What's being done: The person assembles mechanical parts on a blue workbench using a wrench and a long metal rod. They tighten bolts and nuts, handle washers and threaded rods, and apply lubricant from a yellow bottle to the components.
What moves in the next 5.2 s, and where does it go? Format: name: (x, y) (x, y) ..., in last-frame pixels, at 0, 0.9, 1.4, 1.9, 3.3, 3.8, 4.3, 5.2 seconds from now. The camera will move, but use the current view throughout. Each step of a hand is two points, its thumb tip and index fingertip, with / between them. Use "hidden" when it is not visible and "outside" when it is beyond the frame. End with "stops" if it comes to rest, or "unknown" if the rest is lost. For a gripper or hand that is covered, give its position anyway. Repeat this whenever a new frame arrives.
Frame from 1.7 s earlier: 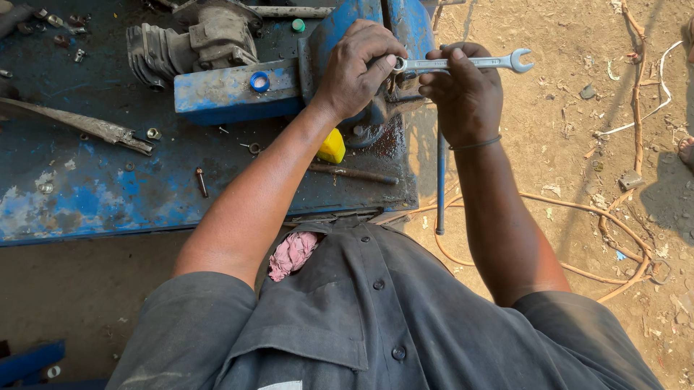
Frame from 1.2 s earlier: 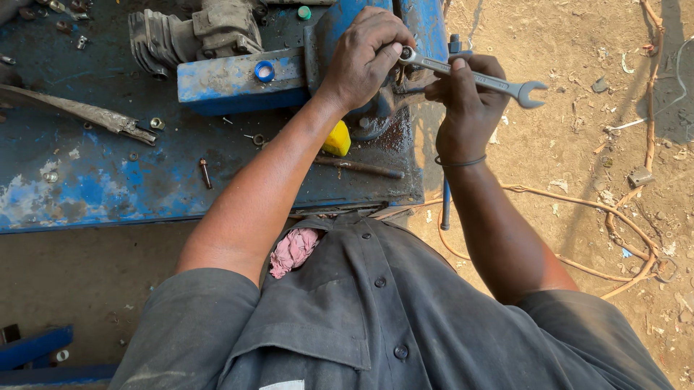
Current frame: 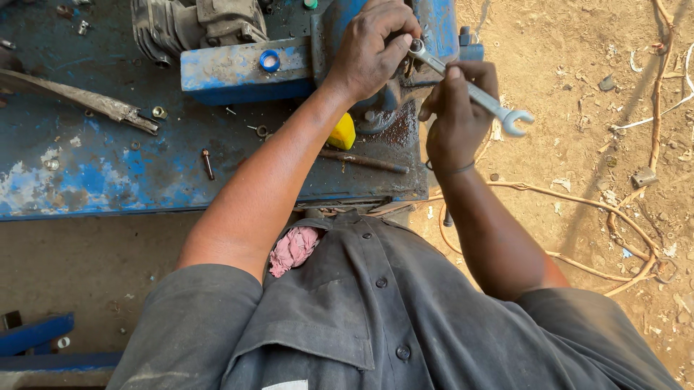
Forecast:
silver combination wrench: (470, 89) (488, 29) (471, 12) hidden (492, 50) (450, 101) (464, 81) (489, 45)
left hand: (407, 36)/(406, 39) (411, 39)/(412, 39) (419, 42)/(415, 40) (339, 48)/(341, 41) (396, 67)/(417, 29) (388, 66)/(415, 31) (388, 66)/(406, 33) (409, 90)/(410, 35)
right hand: (455, 73)/(452, 77) (478, 15)/(463, 23) outside/(487, 2) (353, 14)/(345, 10) (510, 42)/(493, 44) (465, 114)/(468, 104) unknown

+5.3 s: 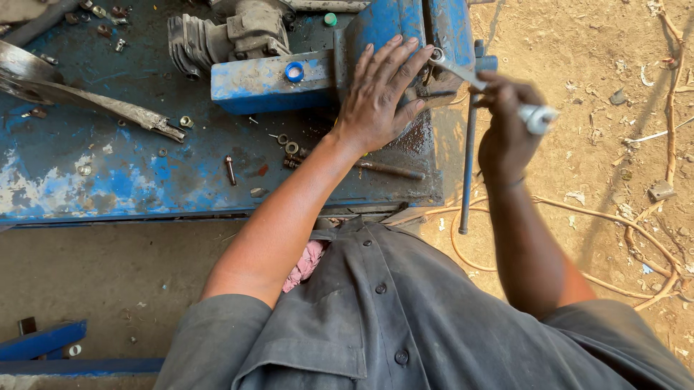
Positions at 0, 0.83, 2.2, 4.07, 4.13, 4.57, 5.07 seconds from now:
silver combination wrench: (490, 89) (493, 92) (384, 72) hidden (337, 18) (505, 77) hidden
left hand: (426, 104)/(427, 50) (430, 106)/(428, 50) (425, 103)/(419, 47) (415, 105)/(413, 52) (419, 100)/(413, 51) (427, 114)/(430, 54) (409, 113)/(414, 54)
right hand: (499, 88)/(487, 87) (514, 89)/(493, 91) (333, 99)/(345, 82) unknown

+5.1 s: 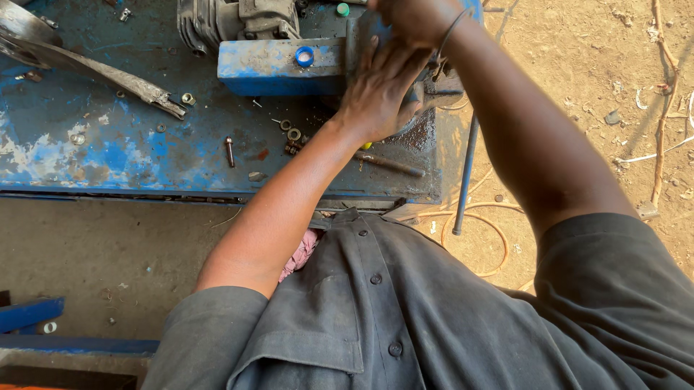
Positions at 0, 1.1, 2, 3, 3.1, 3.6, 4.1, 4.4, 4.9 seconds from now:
silver combination wrench: hidden (372, 26) outside (366, 32) (365, 36) (516, 79) (504, 23) (524, 64) (483, 83)
left hand: (414, 109)/(424, 49) (411, 114)/(418, 66) (416, 107)/(422, 52) (415, 107)/(424, 54) (419, 103)/(420, 55) (427, 105)/(428, 47) (434, 60)/(440, 30) (442, 49)/(440, 38) (448, 55)/(445, 42)
right hand: (382, 30)/(389, 23) (371, 39)/(382, 32) (383, 23)/(392, 18) (374, 27)/(379, 11) (360, 53)/(369, 32) (517, 79)/(496, 69) outside/(502, 8) (520, 37)/(491, 54) (461, 72)/(458, 46)

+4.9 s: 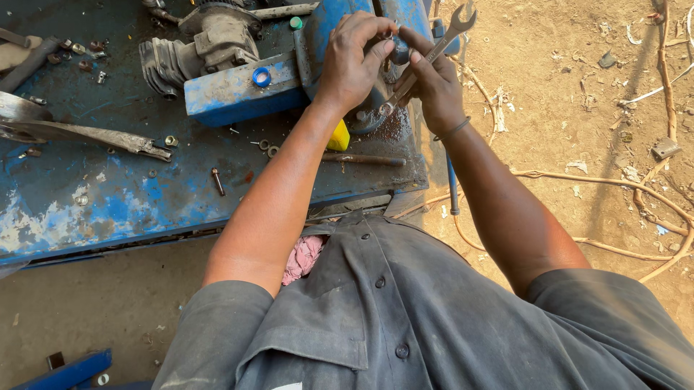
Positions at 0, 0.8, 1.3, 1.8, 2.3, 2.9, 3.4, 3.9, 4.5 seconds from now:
silver combination wrench: (428, 60) (423, 65) (423, 66) (430, 67) (417, 88) (303, 176) (298, 185) stops
small dark hex nut: (388, 35) (386, 27) (379, 31) (268, 93) (224, 194) (213, 195) stops
long blue vise handle: (450, 163) (450, 163) (450, 163) (450, 163) (450, 163) (450, 163) (450, 163) (450, 163) (460, 143)
left hand: (395, 42)/(389, 30) (401, 42)/(393, 29) (397, 27)/(372, 37) (280, 97)/(273, 86) (236, 193)/(225, 187) (233, 193)/(219, 185) (264, 176)/(255, 168) (348, 122)/(340, 108) (440, 165)/(460, 141)
right hand: (412, 54)/(404, 30) (409, 64)/(402, 35) (407, 66)/(402, 37) (416, 67)/(414, 35) (420, 65)/(409, 49) (312, 185)/(317, 178) (314, 189)/(310, 179) (464, 155)/(465, 160) (459, 196)/(453, 204)

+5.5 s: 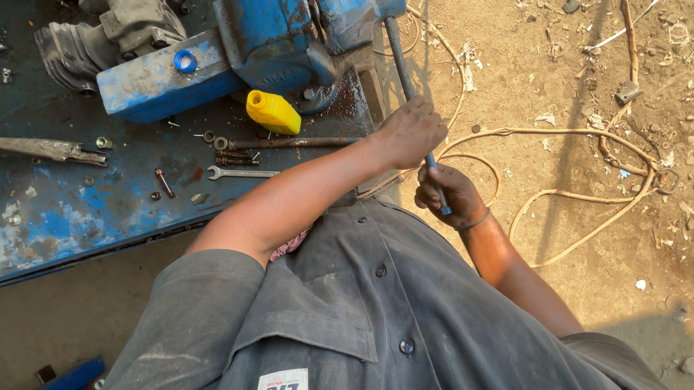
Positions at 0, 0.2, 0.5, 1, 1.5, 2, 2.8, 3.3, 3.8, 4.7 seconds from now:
long blue vise handle: (415, 114) (408, 109) (415, 109) (418, 112) (423, 108) (429, 94) (442, 114) (422, 93) (418, 65) (413, 97)
left hand: (427, 139)/(430, 136) (421, 142)/(421, 141) (425, 143)/(435, 124) (440, 136)/(446, 165) (443, 118)/(447, 156) (456, 108)/(460, 137) (444, 115)/(451, 124) (493, 121)/(491, 104) (509, 138)/(486, 126) (462, 155)/(458, 153)
right hand: (437, 166)/(426, 179) (426, 169)/(425, 181) (440, 167)/(444, 186) (442, 147)/(442, 174) (450, 130)/(453, 160) (465, 109)/(463, 136) (514, 172)/(496, 151) (546, 184)/(509, 165) (589, 173)/(557, 166) (442, 172)/(458, 142)

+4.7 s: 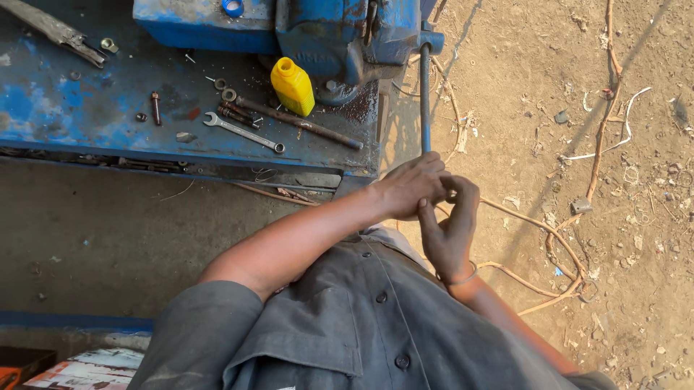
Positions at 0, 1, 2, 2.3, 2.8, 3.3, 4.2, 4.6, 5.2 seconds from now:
long blue vise handle: (426, 125) (424, 132) (410, 107) (409, 84) (426, 42) outside (428, 141) (432, 136) (432, 136)
short threaded steel stud: hidden hidden (360, 28) (360, 28) (363, 38) hidden hidden (258, 94) (117, 103)
left hand: (445, 195)/(441, 192) (432, 170)/(418, 158) (452, 180)/(447, 174) (411, 131)/(416, 117) (365, 49)/(360, 22) (372, 31)/(367, 26) (374, 60)/(376, 50) (240, 87)/(246, 82) (90, 96)/(95, 101)
right hand: (424, 201)/(448, 179) (411, 211)/(411, 206) (373, 175)/(385, 163) (374, 140)/(392, 133) unknown

